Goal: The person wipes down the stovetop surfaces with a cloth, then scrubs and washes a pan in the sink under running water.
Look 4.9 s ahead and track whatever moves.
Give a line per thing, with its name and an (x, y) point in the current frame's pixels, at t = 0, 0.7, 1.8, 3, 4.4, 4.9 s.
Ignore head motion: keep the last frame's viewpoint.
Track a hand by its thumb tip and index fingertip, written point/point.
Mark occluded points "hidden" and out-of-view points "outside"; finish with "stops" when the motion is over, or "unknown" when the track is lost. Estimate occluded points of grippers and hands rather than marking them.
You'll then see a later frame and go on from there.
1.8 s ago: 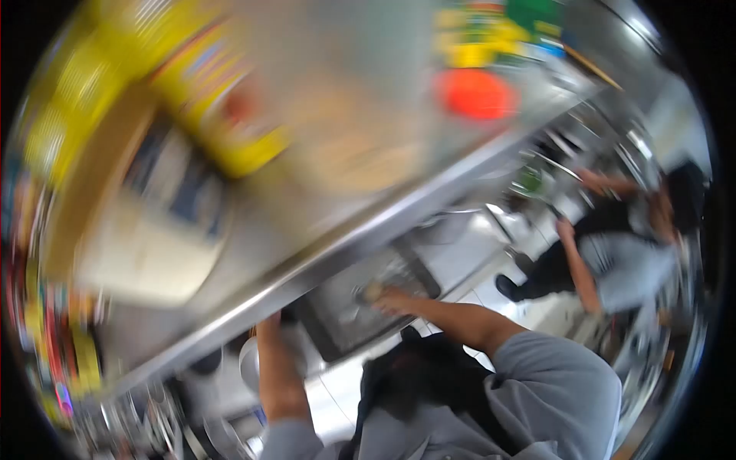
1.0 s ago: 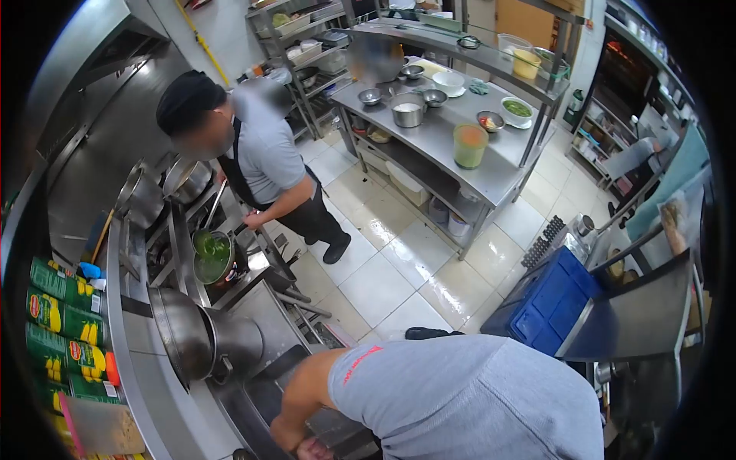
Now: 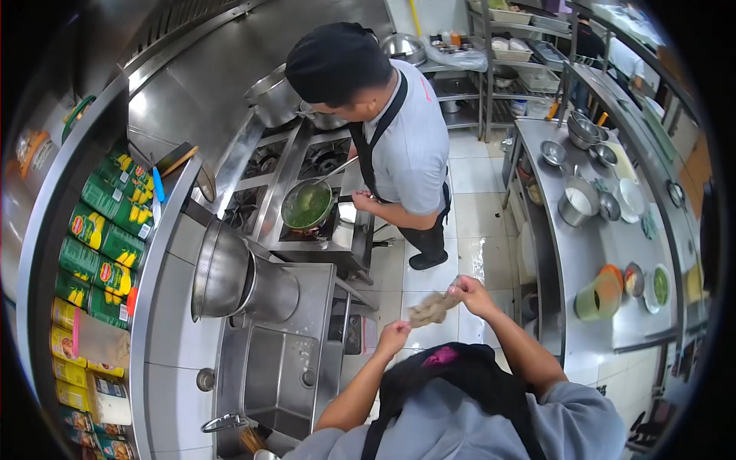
brown cloth: (432, 308) (497, 166) (425, 67) (375, 69) (278, 136) (292, 146)
left hand: (410, 322)/(409, 320) (486, 166)/(488, 165) (421, 89)/(419, 90) (373, 66)/(372, 70) (284, 132)/(278, 131) (291, 147)/(287, 150)
right hand: (450, 286)/(452, 289) (505, 168)/(504, 166) (423, 55)/(422, 60) (371, 68)/(371, 73) (408, 81)/(412, 83) (401, 82)/(404, 83)

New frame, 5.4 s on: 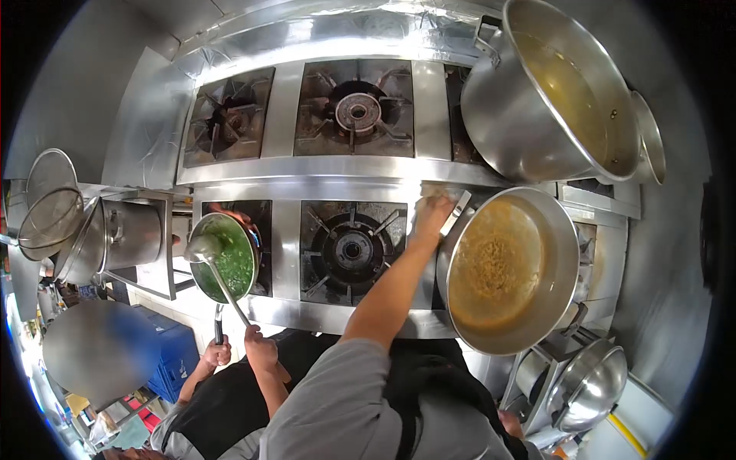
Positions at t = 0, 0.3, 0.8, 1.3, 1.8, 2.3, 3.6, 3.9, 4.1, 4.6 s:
brown cloth: (435, 198) (302, 191) (283, 310) (276, 270) (292, 298) (299, 318) hidden (259, 326) (256, 342) (247, 195)
left hand: (436, 204)/(438, 195) (316, 202)/(319, 188) (306, 313)/(295, 300) (295, 278)/(288, 265) (304, 301)/(293, 288) (307, 319)/(295, 310) (252, 305)/(255, 298) (258, 323)/(255, 320) (245, 342)/(242, 339) (239, 202)/(245, 192)
right hand: (504, 403)/(502, 404) (514, 391)/(511, 394) (514, 388)/(511, 388) (520, 369)/(518, 368) (507, 372)/(507, 371) (507, 362)/(505, 362) (507, 379)/(503, 381) (510, 364)/(506, 366) (507, 367)/(505, 367) (486, 385)/(482, 384)

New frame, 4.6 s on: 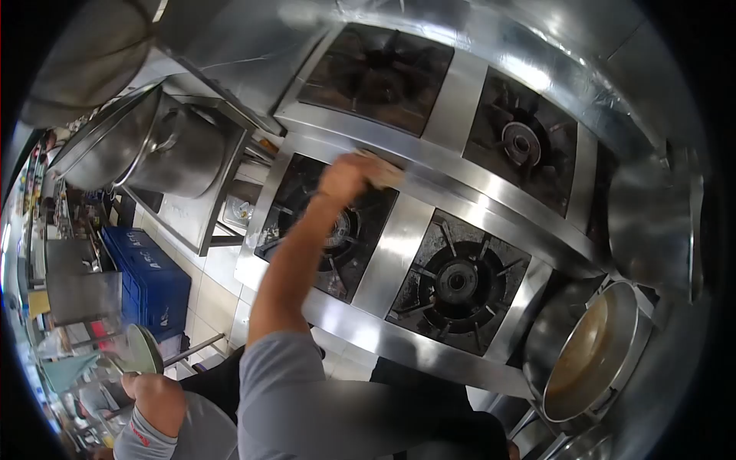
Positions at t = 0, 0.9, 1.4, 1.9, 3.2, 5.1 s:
brown cloth: (375, 170) (285, 165) (239, 270) (237, 250) (339, 344) (199, 340)
left hand: (360, 174)/(374, 166) (273, 178)/(284, 171) (231, 267)/(233, 259) (235, 247)/(244, 237) (352, 348)/(354, 344) (123, 116)/(122, 109)
right hand: (504, 441)/(499, 439) (487, 426)/(480, 428) (488, 417)/(480, 419) (488, 413)/(481, 416) (472, 396)/(466, 391) (209, 328)/(206, 325)

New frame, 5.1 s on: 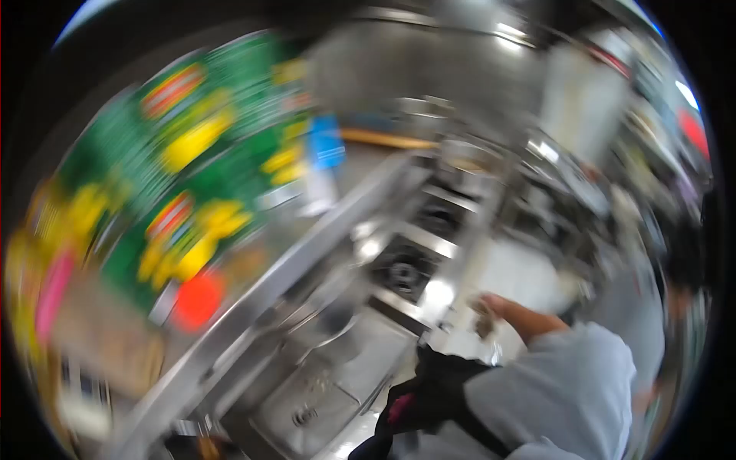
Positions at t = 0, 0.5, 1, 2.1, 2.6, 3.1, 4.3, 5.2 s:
brown cloth: (483, 317) (487, 353) (489, 384) (496, 360) (494, 372) (494, 382) (496, 393) (495, 375)
white soapy sponge: hidden hidden hidden (415, 310) (395, 289) (402, 299) (354, 272) (437, 267)

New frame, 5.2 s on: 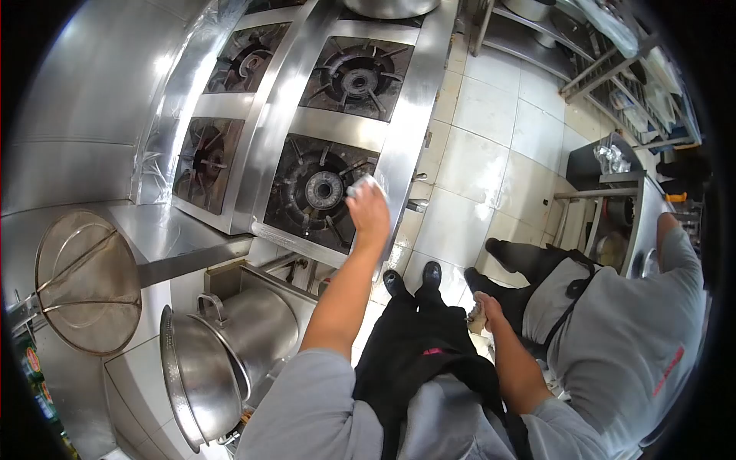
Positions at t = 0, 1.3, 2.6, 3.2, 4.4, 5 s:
brown cloth: (478, 315) (537, 286) (561, 76) (537, 63) (513, 96) (531, 108)
white soapy sponge: (363, 186) (409, 81) (368, 242) (338, 123) (306, 257) (253, 220)
left hand: (375, 191)/(370, 182) (439, 89)/(419, 70) (376, 234)/(361, 238) (348, 124)/(333, 114) (317, 259)/(304, 251) (258, 215)/(257, 215)
right hand: (478, 291)/(475, 294) (539, 264)/(538, 268) (545, 69)/(547, 73) (515, 55)/(519, 59) (491, 89)/(493, 91) (510, 106)/(513, 108)

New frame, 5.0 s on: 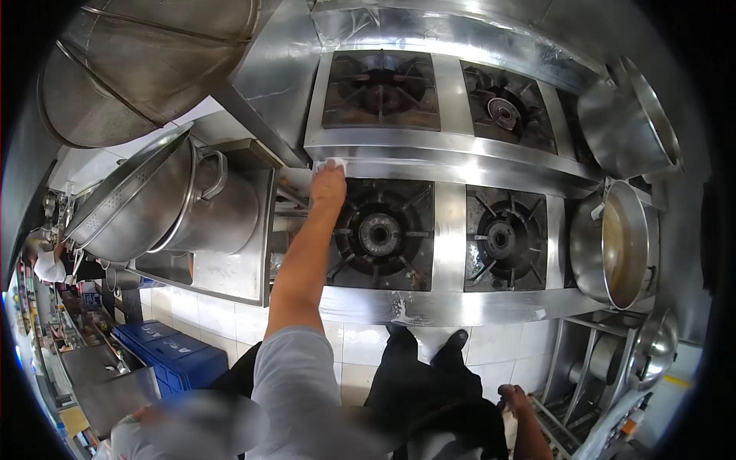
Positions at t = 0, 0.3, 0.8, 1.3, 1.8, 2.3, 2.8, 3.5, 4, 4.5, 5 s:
brown cloth: (504, 405) (499, 399) (504, 375) (510, 340) (438, 358) (558, 360) (520, 300) (355, 304) (359, 329) (310, 241) (458, 182)
white soapy sponge: (331, 167) (316, 169) (282, 336) (95, 304) hidden hidden hidden hidden hidden hidden hidden
left hand: (338, 172)/(337, 169) (319, 177)/(320, 171) (283, 344)/(274, 331) (104, 318)/(110, 312) (426, 372)/(415, 352) (558, 352)/(553, 347) (515, 309)/(517, 291) (368, 303)/(364, 286) (335, 327)/(328, 321) (316, 238)/(310, 225) (460, 194)/(470, 190)
right hand: (502, 386)/(501, 388) (501, 382)/(501, 383) (502, 359)/(500, 364) (509, 321)/(497, 329) (443, 341)/(440, 331) (581, 351)/(571, 353) (562, 397)/(559, 400) (563, 359)/(561, 361) (538, 408)/(536, 408) (516, 401)/(514, 403) (506, 406)/(505, 407)

